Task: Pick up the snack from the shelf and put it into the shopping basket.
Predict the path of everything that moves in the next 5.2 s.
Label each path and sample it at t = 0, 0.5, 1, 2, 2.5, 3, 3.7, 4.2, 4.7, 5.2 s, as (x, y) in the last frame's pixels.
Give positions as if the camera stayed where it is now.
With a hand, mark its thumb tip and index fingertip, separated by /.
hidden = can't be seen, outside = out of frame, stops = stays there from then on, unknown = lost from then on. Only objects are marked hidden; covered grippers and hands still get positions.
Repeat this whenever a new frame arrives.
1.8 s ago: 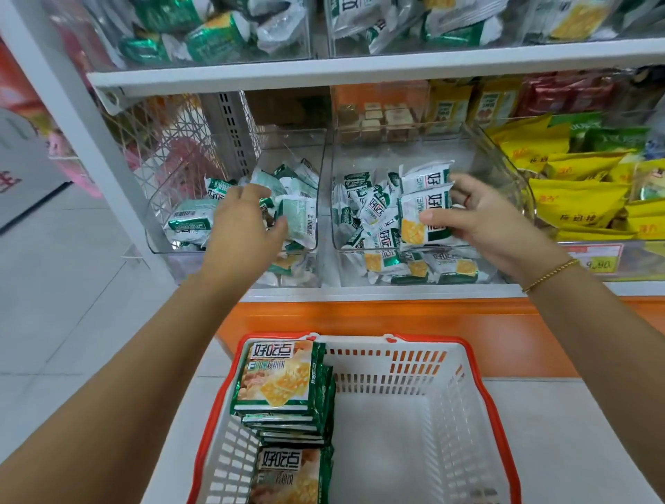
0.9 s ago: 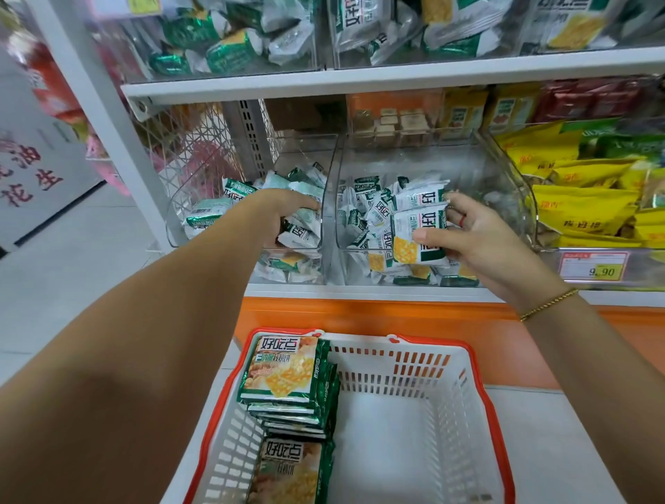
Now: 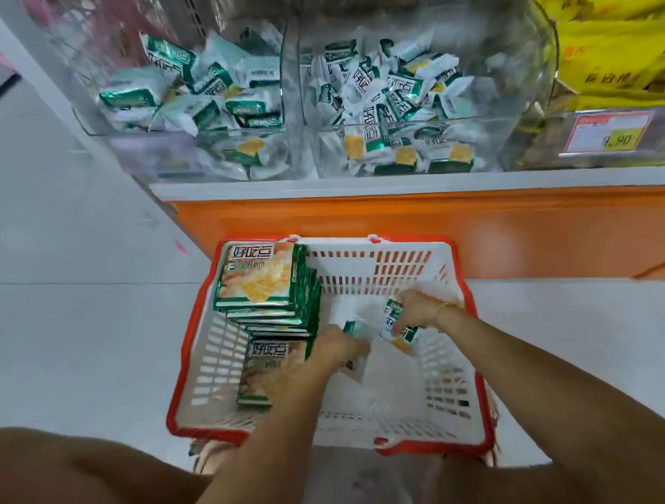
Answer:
bunch of green-white cracker packets: (400, 324) (387, 344) (388, 330) (388, 330) (388, 330) (388, 330) (388, 330) hidden hidden hidden
bunch of green-white cracker packets: (354, 346) (361, 368) (353, 370) stops
bunch of green-white cracker packets: hidden hidden hidden (377, 113) (368, 101) (368, 103) (396, 281) (390, 345) (392, 332) (392, 332)
bunch of green-white cracker packets: hidden hidden hidden hidden (189, 88) (192, 88) (335, 294) (346, 345) (342, 335) (342, 335)
left hand: (372, 346)/(351, 344) (362, 389)/(354, 366) (337, 209)/(333, 207) (188, 131)/(152, 53) (200, 127)/(169, 56) (184, 116)/(162, 48) (346, 307)/(332, 271) (357, 357)/(341, 335) (350, 315)/(349, 311) (274, 69)/(270, 70)
right hand: (390, 337)/(398, 318) (385, 355)/(391, 330) (346, 219)/(347, 229) (359, 135)/(382, 99) (352, 125)/(374, 92) (350, 128)/(371, 90) (396, 307)/(400, 270) (385, 373)/(389, 350) (384, 288)/(404, 290) (384, 113)/(385, 81)

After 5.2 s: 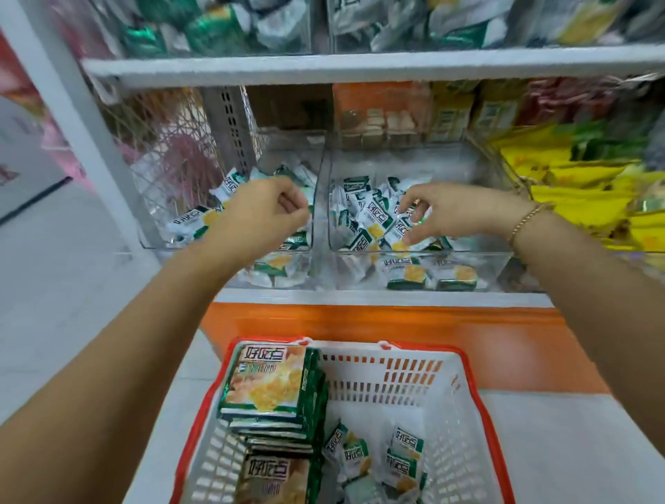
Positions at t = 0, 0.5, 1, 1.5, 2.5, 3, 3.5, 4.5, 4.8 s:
bunch of green-white cracker packets: hidden (357, 239) (369, 209) (373, 226) (381, 190) (389, 212) (390, 401) (386, 422) (386, 422)
bunch of green-white cracker packets: hidden (205, 212) (222, 171) (244, 198) (264, 216) (254, 191) (361, 458) outside outside
left hand: (310, 210)/(306, 210) (215, 237)/(201, 206) (234, 196)/(223, 159) (263, 206)/(258, 191) (282, 236)/(268, 190) (268, 223)/(261, 173) (348, 469)/(362, 401) (376, 371)/(372, 374) (349, 229)/(352, 227)
right hand: (396, 241)/(396, 215) (350, 253)/(353, 223) (362, 214)/(367, 193) (365, 236)/(370, 201) (370, 209)/(379, 169) (381, 237)/(389, 191) (385, 422)/(404, 396) (384, 351)/(413, 367) (398, 233)/(424, 226)

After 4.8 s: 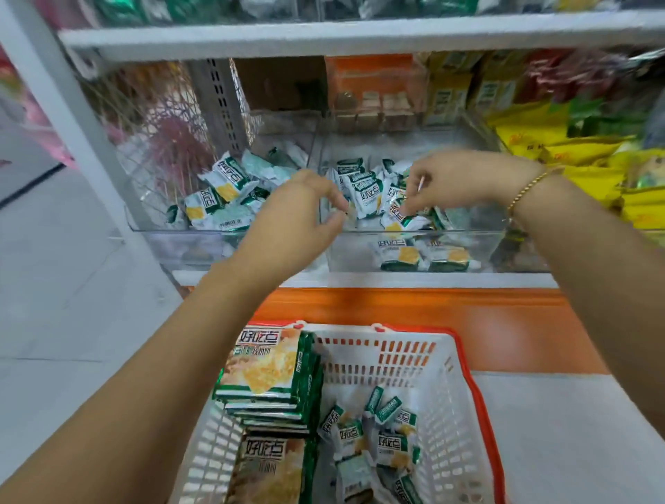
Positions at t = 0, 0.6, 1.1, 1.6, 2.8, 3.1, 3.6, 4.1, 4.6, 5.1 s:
bunch of green-white cracker packets: (400, 213) (399, 216) (391, 190) (394, 210) (384, 154) (379, 165) (401, 416) (399, 447) (399, 447) hidden
bunch of green-white cracker packets: hidden (228, 171) (228, 171) (231, 167) (240, 153) (230, 181) (363, 455) (362, 477) (362, 477) hidden
left hand: (340, 208)/(343, 206) (319, 203)/(310, 210) (323, 200)/(312, 208) (248, 176)/(236, 149) (255, 143)/(225, 147) (231, 165)/(214, 207) (374, 446)/(341, 449) (354, 406)/(355, 410) (293, 198)/(292, 194) (262, 194)/(250, 170)
right hand: (390, 213)/(417, 207) (416, 234)/(437, 216) (376, 195)/(399, 186) (383, 218)/(402, 195) (377, 178)/(375, 168) (386, 187)/(373, 178) (404, 433)/(409, 400) (394, 413)/(406, 420) (370, 197)/(387, 197) (373, 202)/(363, 161)

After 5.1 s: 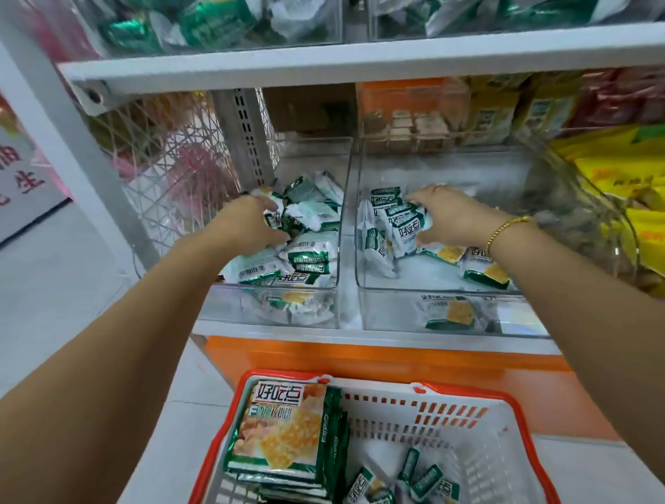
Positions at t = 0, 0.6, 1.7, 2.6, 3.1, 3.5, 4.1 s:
bunch of green-white cracker packets: (403, 225) (406, 233) (405, 188) (443, 471) (427, 471) stops
bunch of green-white cracker packets: (272, 211) (300, 219) (301, 205) outside outside stops
left hand: (288, 234)/(275, 204) (317, 265)/(320, 189) (312, 242)/(297, 167) outside/(381, 484) (395, 485)/(393, 458) (356, 263)/(340, 240) (357, 252)/(345, 212)
right hand: (415, 243)/(403, 194) (408, 257)/(406, 211) (399, 216)/(408, 166) outside/(462, 477) (466, 471)/(448, 453) (448, 256)/(462, 246) (443, 317)/(434, 300)

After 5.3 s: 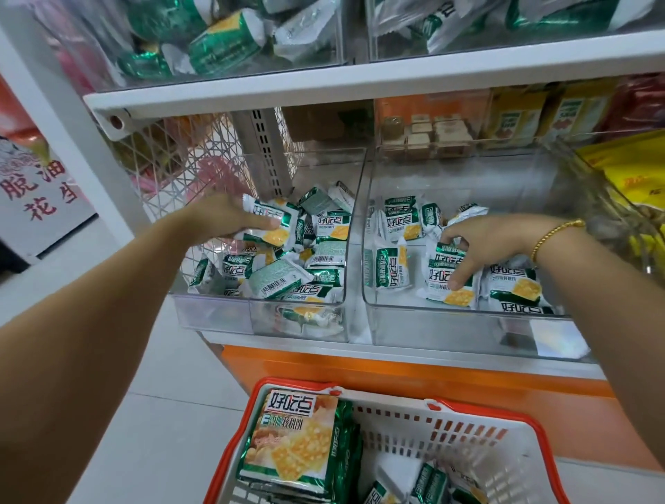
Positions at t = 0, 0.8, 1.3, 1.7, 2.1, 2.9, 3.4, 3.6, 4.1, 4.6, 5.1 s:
bunch of green-white cracker packets: (451, 274) (440, 202) (477, 418) (447, 496) (454, 492) stops
bunch of green-white cracker packets: (270, 222) (275, 200) (398, 461) (412, 493) outside (385, 491) stops
bunch of green-white cracker packets: (387, 267) (387, 267) (387, 267) (387, 267) (387, 267) (388, 266) (478, 259) (486, 269) (478, 285) (472, 297) (473, 305)
bunch of green-white cracker packets: hidden hidden hidden hidden hidden (261, 290) (261, 290) (261, 290) (261, 290) (278, 276) (311, 248)
left hand: (289, 225)/(248, 230) (298, 216)/(253, 178) (426, 484)/(361, 439) (417, 476)/outside (421, 475)/(411, 498) (353, 299)/(353, 274) (350, 299)/(353, 282) (351, 300)/(353, 283) (333, 285)/(336, 269) (283, 294)/(267, 274) (330, 245)/(299, 247)
right hand: (443, 286)/(439, 249) (427, 229)/(450, 182) (479, 449)/(476, 384) (464, 499)/(471, 480) (439, 440)/(472, 446) (392, 277)/(382, 233) (466, 256)/(494, 250) (466, 272)/(495, 269) (460, 282)/(502, 279) (467, 299)/(457, 272) (471, 309)/(465, 266)

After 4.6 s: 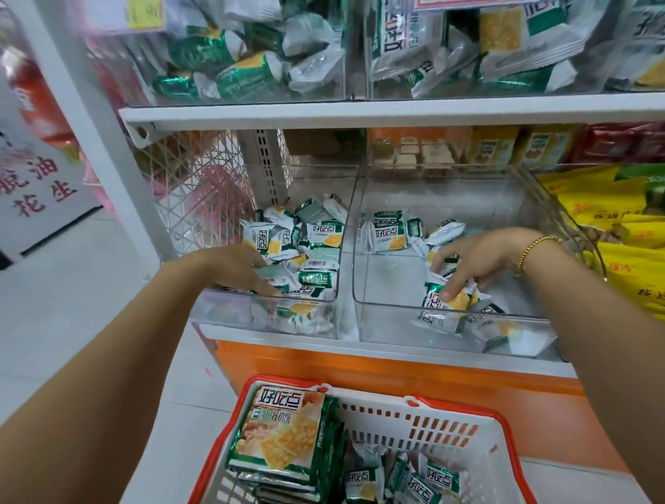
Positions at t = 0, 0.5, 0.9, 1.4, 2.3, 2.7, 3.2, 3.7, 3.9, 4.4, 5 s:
bunch of green-white cracker packets: (447, 301) (448, 309) (435, 282) (438, 256) (426, 485) (423, 496) (420, 486) stops
bunch of green-white cracker packets: (275, 276) (307, 252) (310, 256) (315, 251) (368, 487) (382, 503) (379, 483) stops
small green-white cracker packet: (490, 326) (490, 326) (490, 326) (490, 326) (490, 326) (490, 326) (490, 326) (490, 326) (487, 323) (455, 310) (416, 270)
left hand: (279, 293)/(263, 276) (323, 250)/(295, 252) (334, 240)/(310, 250) (336, 245)/(322, 252) (380, 478)/(354, 495) outside (359, 308)/(348, 304) (343, 286)/(345, 272) (335, 289)/(340, 284) (333, 293)/(339, 295) (334, 294)/(340, 296)
right hand: (442, 303)/(435, 279) (446, 311)/(443, 275) (432, 283)/(441, 254) (443, 262)/(440, 250) outside/(434, 454) outside/(422, 461) (426, 289)/(445, 280) (471, 343)/(496, 314) (484, 338)/(480, 312) (441, 305)/(442, 301) (406, 284)/(416, 260)

